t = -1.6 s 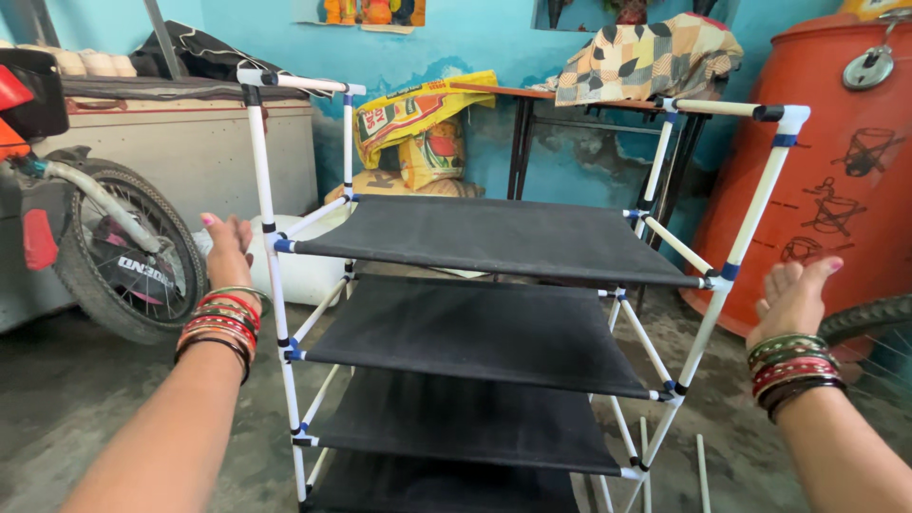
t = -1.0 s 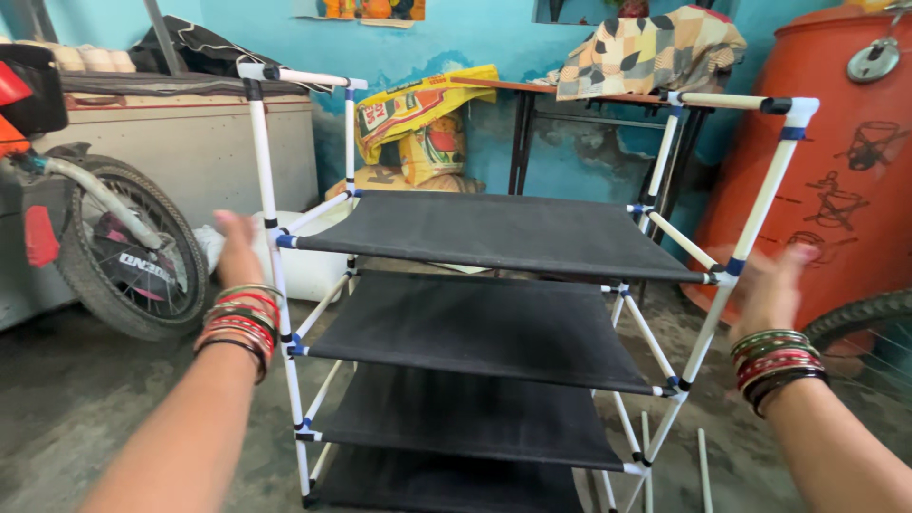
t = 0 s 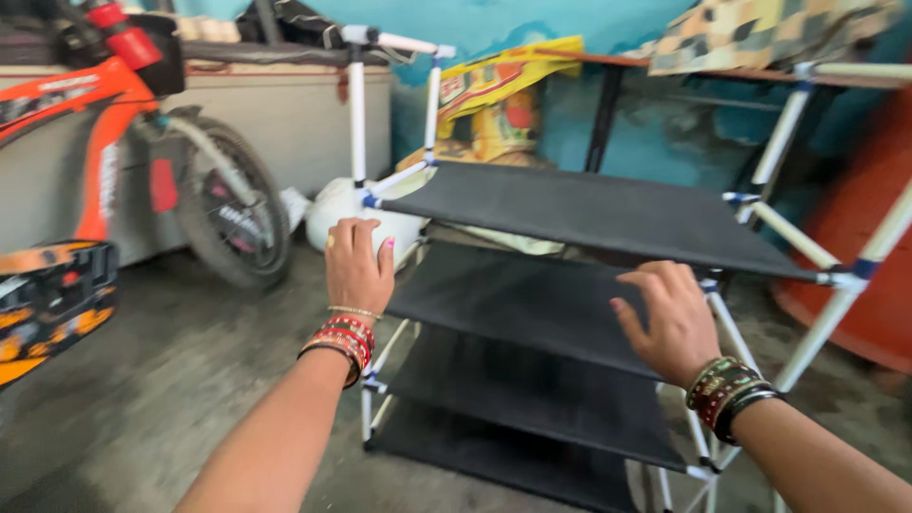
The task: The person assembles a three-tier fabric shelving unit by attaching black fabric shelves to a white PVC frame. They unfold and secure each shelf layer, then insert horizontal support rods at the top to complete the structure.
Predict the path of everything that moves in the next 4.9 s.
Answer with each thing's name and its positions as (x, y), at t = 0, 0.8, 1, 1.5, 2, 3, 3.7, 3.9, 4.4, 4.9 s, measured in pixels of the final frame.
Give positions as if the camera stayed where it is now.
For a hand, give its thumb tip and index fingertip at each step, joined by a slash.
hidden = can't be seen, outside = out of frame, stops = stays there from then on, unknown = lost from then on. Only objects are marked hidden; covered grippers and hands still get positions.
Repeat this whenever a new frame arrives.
white PVC rod: (799, 485) (799, 485) (799, 485) (799, 485) (799, 485) outside outside outside outside outside
left hand: (389, 241)/(376, 222) (460, 291)/(460, 269) (502, 300)/(496, 264) (644, 334)/(645, 310) (857, 498)/(864, 471) outside outside outside outside (803, 130)/(864, 60)
right hand: (616, 302)/(625, 277) (507, 295)/(510, 269) (526, 297)/(534, 273) (654, 314)/(646, 294) (889, 485)/(876, 455) outside outside outside outside outside

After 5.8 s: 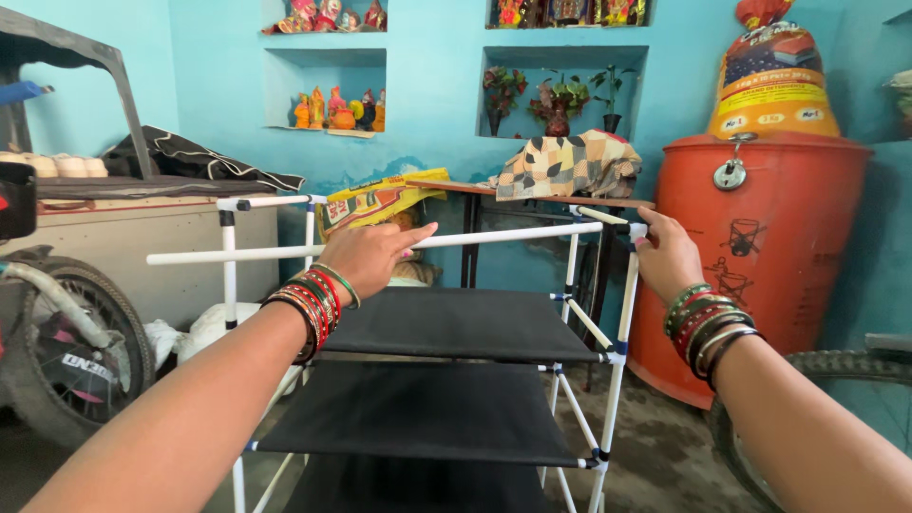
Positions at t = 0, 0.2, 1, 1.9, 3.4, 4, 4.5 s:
white PVC rod: (392, 242) (407, 244) (417, 255) (419, 232) (405, 224) (407, 217) (409, 216)
left hand: (406, 252)/(435, 227) (417, 252)/(446, 228) (420, 262)/(445, 237) (434, 239)/(452, 228) (237, 207)/(242, 201) (232, 189)/(236, 203) (230, 187)/(232, 202)
right hand: (641, 238)/(644, 209) (635, 235)/(637, 214) (645, 240)/(640, 211) (642, 252)/(625, 220) (384, 225)/(396, 225) (402, 222)/(405, 212) (398, 224)/(404, 215)

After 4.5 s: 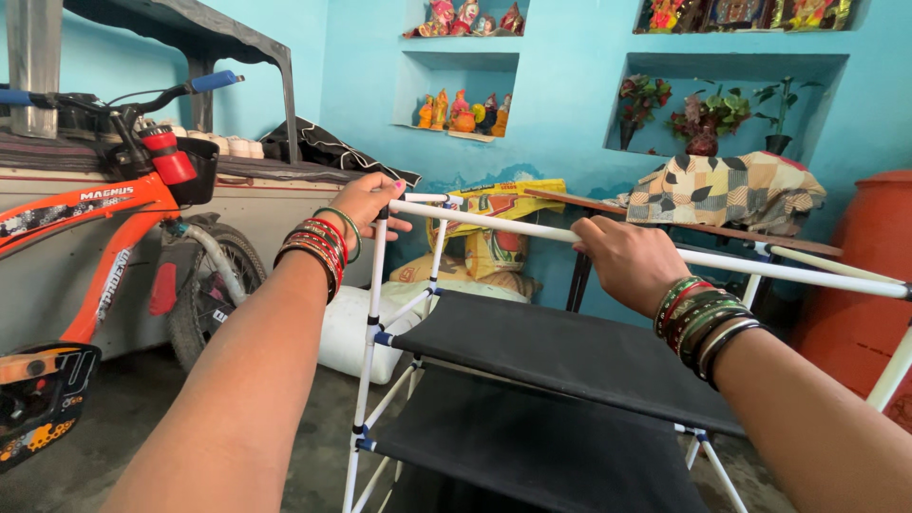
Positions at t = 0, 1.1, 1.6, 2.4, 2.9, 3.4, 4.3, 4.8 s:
right hand: (579, 246)/(585, 236) (584, 241)/(590, 235) (585, 238)/(590, 229) (582, 236)/(591, 231) (583, 236)/(589, 229) (573, 237)/(583, 229) (551, 231)/(549, 221) (553, 227)/(549, 220)

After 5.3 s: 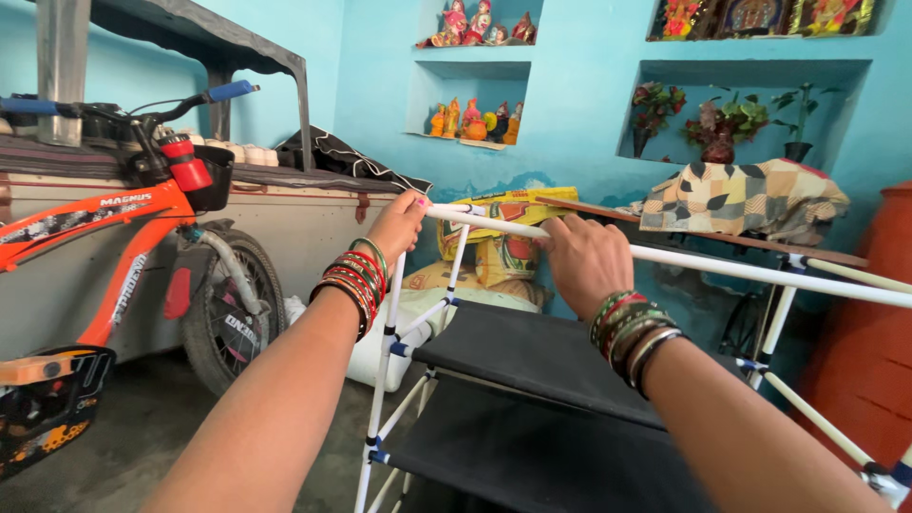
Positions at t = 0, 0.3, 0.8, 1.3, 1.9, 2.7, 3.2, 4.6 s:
white PVC rod: (620, 249) (617, 248) (621, 244) (622, 247) (625, 245) (626, 245) (623, 249) (644, 255)
right hand: (536, 242)/(549, 238) (541, 233)/(547, 241) (538, 249)/(537, 222) (536, 231)/(535, 227) (536, 249)/(538, 211) (535, 233)/(549, 236) (586, 242)/(608, 253) (599, 254)/(612, 247)

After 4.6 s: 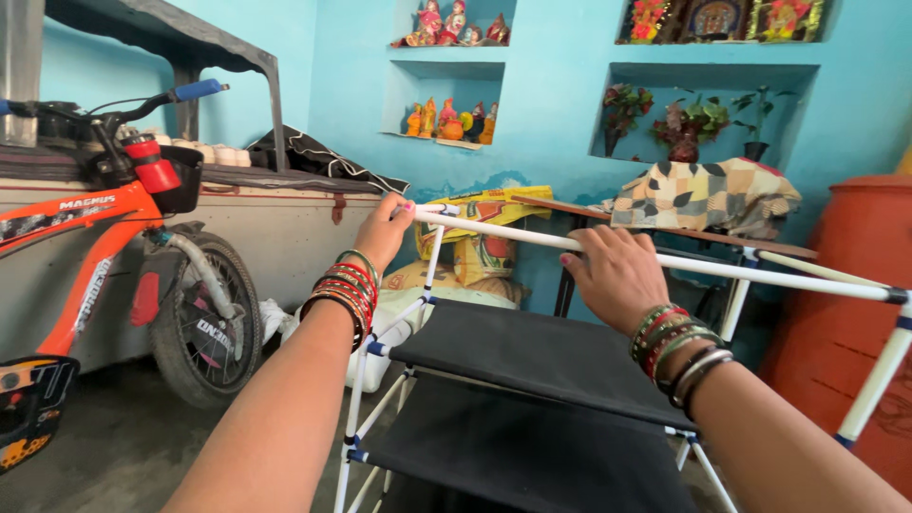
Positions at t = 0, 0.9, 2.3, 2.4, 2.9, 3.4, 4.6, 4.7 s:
white PVC rod: hidden hidden outside outside outside outside outside (885, 487)
left hand: (411, 206)/(406, 212) (409, 206)/(403, 204) outside outside outside outside (613, 339)/(636, 301) (584, 357)/(589, 331)
right hand: (569, 251)/(581, 244) (830, 268)/(889, 275) outside outside outside outside outside outside

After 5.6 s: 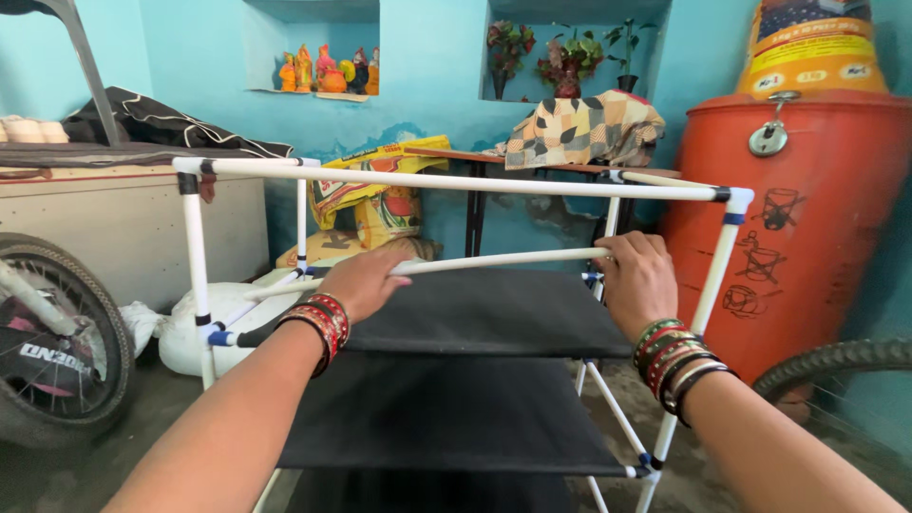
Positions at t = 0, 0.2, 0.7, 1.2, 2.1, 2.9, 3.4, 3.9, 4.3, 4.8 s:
white PVC rod: (442, 265) (436, 244) (445, 216) (447, 214) (437, 183) (434, 180) (440, 181) (437, 181) (440, 176) (443, 178)
left hand: (402, 275)/(408, 256) (418, 251)/(432, 236) (436, 224)/(455, 207) (440, 216)/(457, 205) (448, 182)/(449, 186) (447, 178)/(456, 180) (451, 179)/(460, 183) (455, 177)/(448, 191) (460, 172)/(456, 181) (395, 193)/(397, 187)
right hand: (601, 258)/(600, 246) (597, 240)/(607, 222) (625, 191)/(628, 185) (629, 177)/(634, 171) (639, 174)/(638, 174) stops

